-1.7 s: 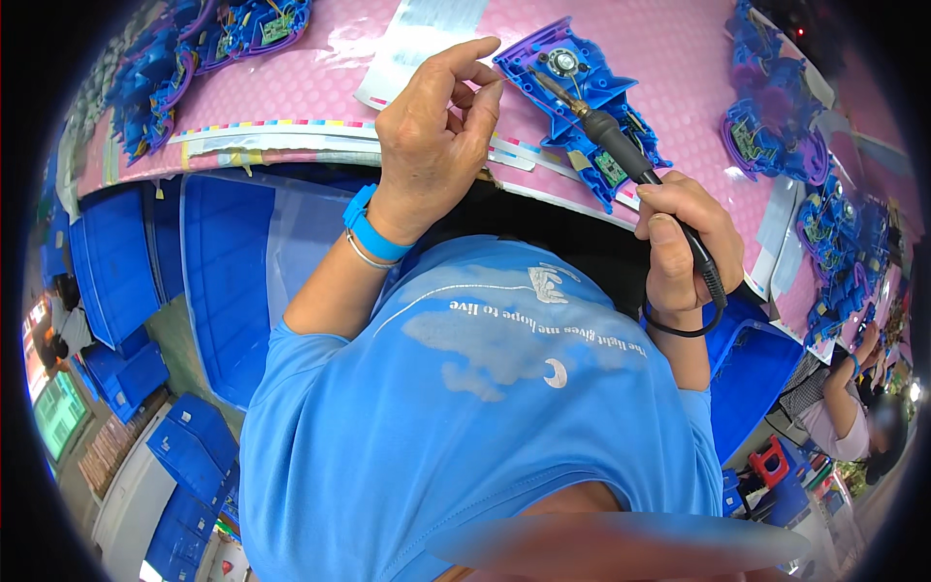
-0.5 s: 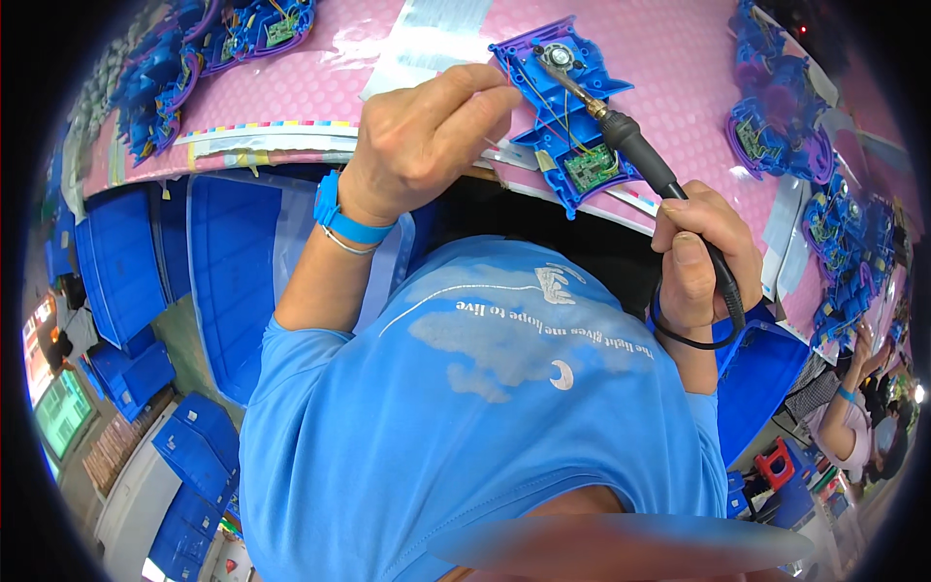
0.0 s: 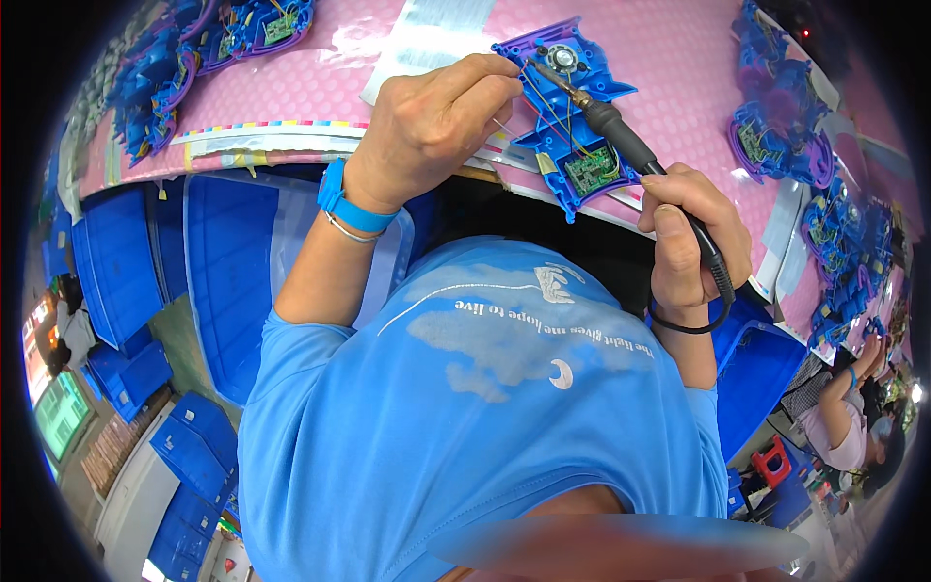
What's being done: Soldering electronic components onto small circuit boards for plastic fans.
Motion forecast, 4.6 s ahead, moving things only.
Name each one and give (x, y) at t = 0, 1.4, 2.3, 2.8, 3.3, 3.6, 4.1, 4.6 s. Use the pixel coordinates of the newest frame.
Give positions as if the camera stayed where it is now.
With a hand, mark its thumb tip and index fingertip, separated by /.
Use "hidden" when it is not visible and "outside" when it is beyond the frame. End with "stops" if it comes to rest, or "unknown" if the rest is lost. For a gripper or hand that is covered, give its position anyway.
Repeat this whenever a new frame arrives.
black soldering iron: (623, 138) (636, 142) (654, 152) (645, 154) (644, 151) (652, 152) (643, 152) (656, 155)
thin solder wire: (502, 127) (505, 127) (501, 130) (527, 132) (530, 130) stops
left hand: (503, 96)/(511, 86) (502, 96)/(509, 86) (506, 102)/(523, 86) (531, 105)/(539, 84) stops
right hand: (656, 211)/(652, 182) (670, 227)/(667, 186) (682, 239)/(679, 204) (675, 235)/(673, 200) (677, 232)/(672, 194) (681, 238)/(679, 206) (680, 234)/(673, 192) (682, 238)/(683, 207)

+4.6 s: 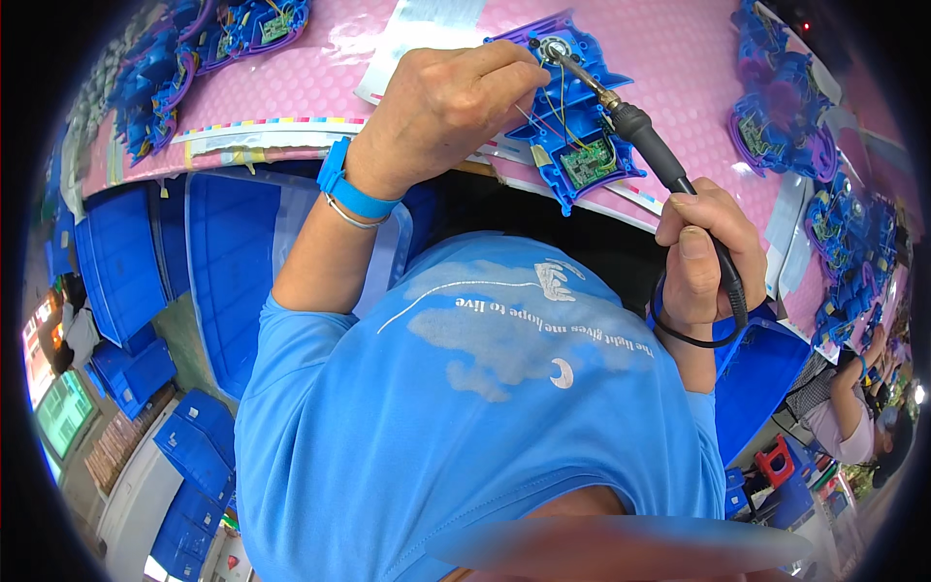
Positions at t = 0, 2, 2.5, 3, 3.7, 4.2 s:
black soldering iron: (652, 145) (821, 224) (845, 168) (816, 148) (799, 194) (763, 116)
blue fan housing with circuit board: hidden (789, 66) (762, 41) (739, 35) (648, 133) (648, 133)
left hand: (528, 100)/(536, 78) (664, 48)/(720, 70) (716, 13)/(781, 39) (703, 14)/(737, 32) (557, 58)/(585, 26) (562, 108)/(576, 81)
right hand: (680, 230)/(681, 199) (809, 203)/(820, 195) (793, 153)/(834, 156) (753, 155)/(798, 145) (723, 221)/(774, 224) (680, 152)/(736, 127)

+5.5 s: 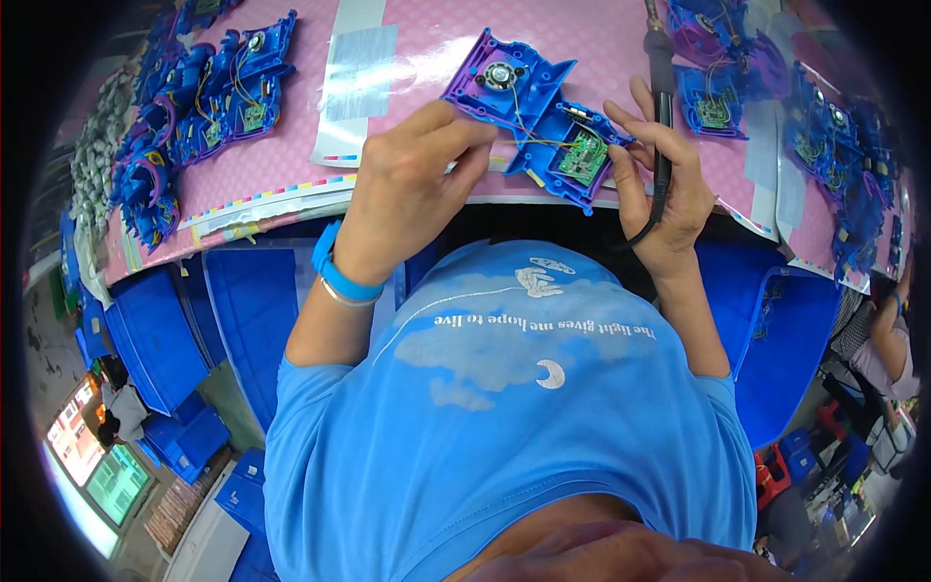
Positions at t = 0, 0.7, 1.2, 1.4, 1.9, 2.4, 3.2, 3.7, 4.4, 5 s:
black soldering iron: (662, 80) (566, 82) (672, 55) (656, 72) (595, 147) (584, 145) (573, 135) (563, 134) (575, 125) (573, 128)
thin solder wire: hidden hidden (547, 131) (460, 99) (463, 100) (463, 99) (448, 104) (454, 105) (480, 128) (484, 127)
left hand: (484, 151)/(493, 128) (558, 236)/(574, 78) (504, 174)/(510, 154) (453, 126)/(449, 125) (453, 125)/(450, 121) (458, 125)/(453, 120) (441, 129)/(437, 122) (451, 128)/(445, 120) (456, 129)/(463, 111) (461, 131)/(463, 117)
right hand: (619, 145)/(628, 120) (539, 199)/(562, 161) (601, 131)/(637, 116) (647, 158)/(653, 132) (643, 229)/(631, 189) (630, 222)/(619, 190) (629, 209)/(615, 179) (621, 199)/(606, 173) (633, 199)/(621, 169) (633, 201)/(620, 174)

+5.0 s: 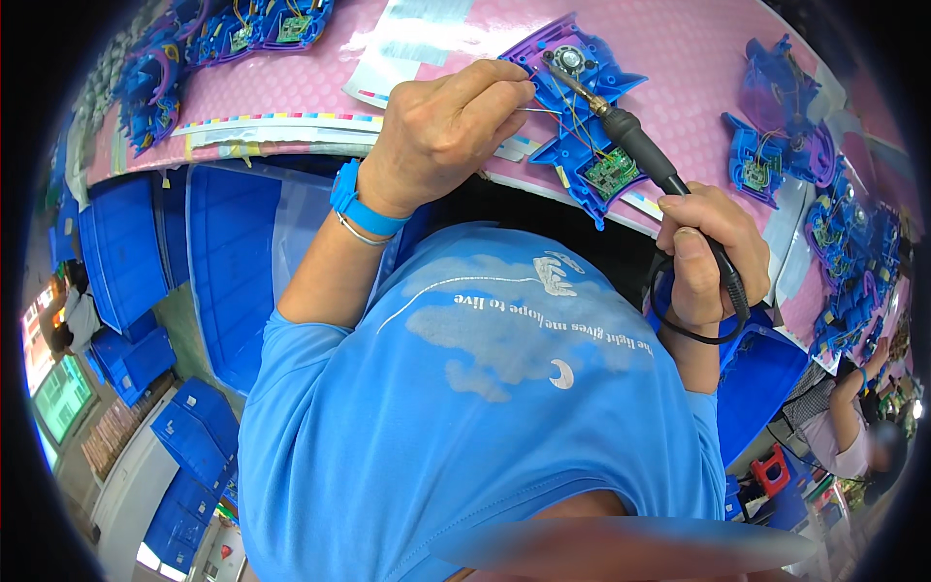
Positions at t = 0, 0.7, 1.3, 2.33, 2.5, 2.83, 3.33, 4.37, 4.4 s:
black soldering iron: (639, 145) (650, 150) (670, 163) (673, 160) (679, 160) (733, 152) (766, 164) (778, 176) (783, 183)
blue fan housing with circuit board: (588, 122) (588, 122) (588, 122) (588, 122) (588, 122) (588, 122) (591, 119) outside outside
left hand: (512, 106)/(524, 94) (510, 102)/(521, 92) (535, 111)/(567, 93) (542, 114)/(563, 93) (542, 114)/(563, 94) (542, 112)/(562, 92) (530, 171)/(552, 153) outside outside
right hand: (674, 235)/(669, 205) (679, 244)/(676, 211) (705, 260)/(699, 216) (700, 259)/(696, 224) (708, 259)/(701, 227) (769, 308)/(761, 220) (797, 288)/(785, 218) (788, 280)/(792, 237) (786, 274)/(788, 229)

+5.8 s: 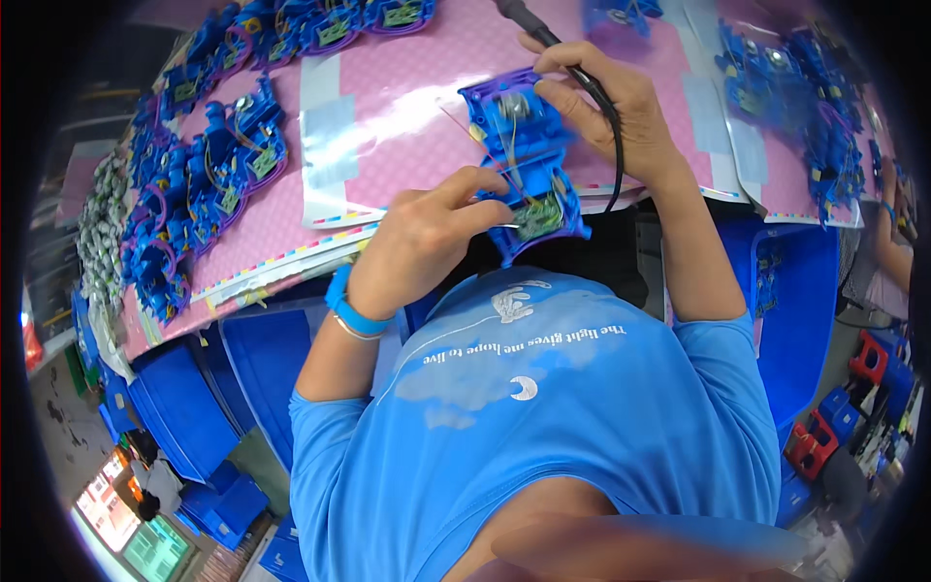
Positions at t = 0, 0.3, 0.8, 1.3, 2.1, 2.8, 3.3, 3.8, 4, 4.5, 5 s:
black soldering iron: (550, 41) (594, 67) (586, 83) (564, 130) (551, 154) (562, 154) (530, 148) (532, 148) (530, 147) (536, 143) (536, 143)
blue fan housing with circuit board: (524, 163) (505, 149) stops
thin solder wire: hidden hidden hidden (443, 112) (439, 132) (433, 144) (439, 141) (444, 145) (445, 146) (451, 154) (458, 164)
left hand: (466, 225)/(500, 215) (468, 181)/(475, 153) (486, 187)/(485, 159) (428, 136)/(435, 117) (441, 136)/(435, 120) (412, 133)/(403, 115) (427, 133)/(415, 112) (433, 129)/(420, 106) (403, 150)/(392, 133) (440, 162)/(445, 143) (449, 153)/(448, 137)
right hand: (551, 93)/(549, 69) (574, 151)/(586, 123) (567, 155)/(577, 137) (609, 211)/(596, 171) (600, 219)/(586, 185) (611, 224)/(599, 198) (587, 201)/(569, 172) (585, 207)/(574, 180) (588, 201)/(570, 172) (596, 199)/(581, 174) (595, 197)/(580, 173)

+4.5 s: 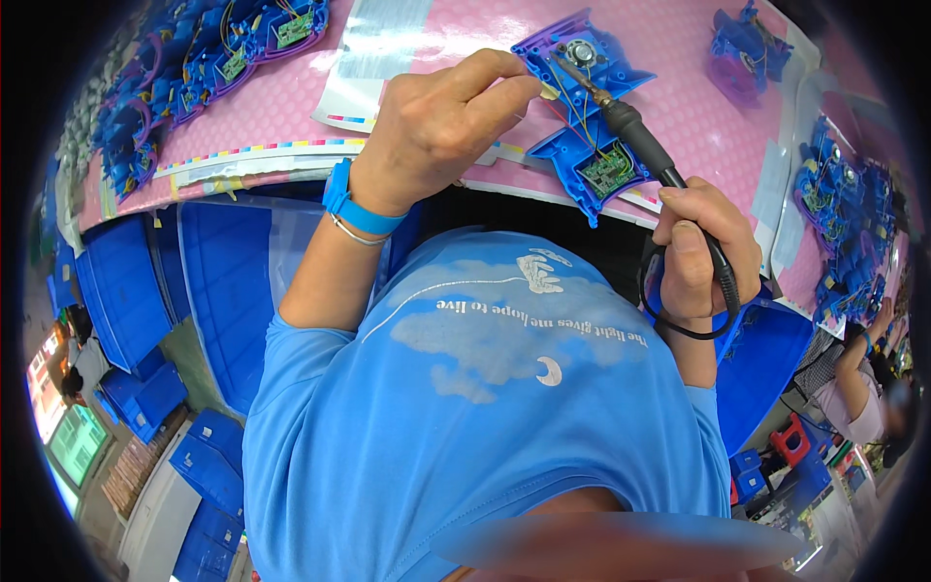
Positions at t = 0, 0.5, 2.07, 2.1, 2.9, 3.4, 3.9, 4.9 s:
black soldering iron: (639, 140) (637, 140) (662, 155) (662, 155) (671, 152) (789, 187) (807, 189) (810, 109)
blue fan housing with circuit board: (589, 119) (589, 119) (589, 119) (589, 119) (589, 119) (589, 119) (567, 87) hidden
thin solder wire: (523, 100) (530, 114) (561, 122) (562, 121) (562, 117) (538, 123) (555, 94) hidden
left hand: (510, 102)/(531, 87) (523, 97)/(535, 82) (552, 104)/(569, 84) (552, 105)/(569, 84) (554, 99)/(571, 80) (533, 129)/(546, 110) (506, 80)/(537, 77) (642, 79)/(700, 97)
right hand: (672, 226)/(669, 196) (670, 223)/(667, 193) (688, 243)/(685, 208) (687, 242)/(684, 207) (698, 241)/(695, 208) (780, 339)/(788, 269) (807, 283)/(806, 234) (788, 109)/(807, 88)

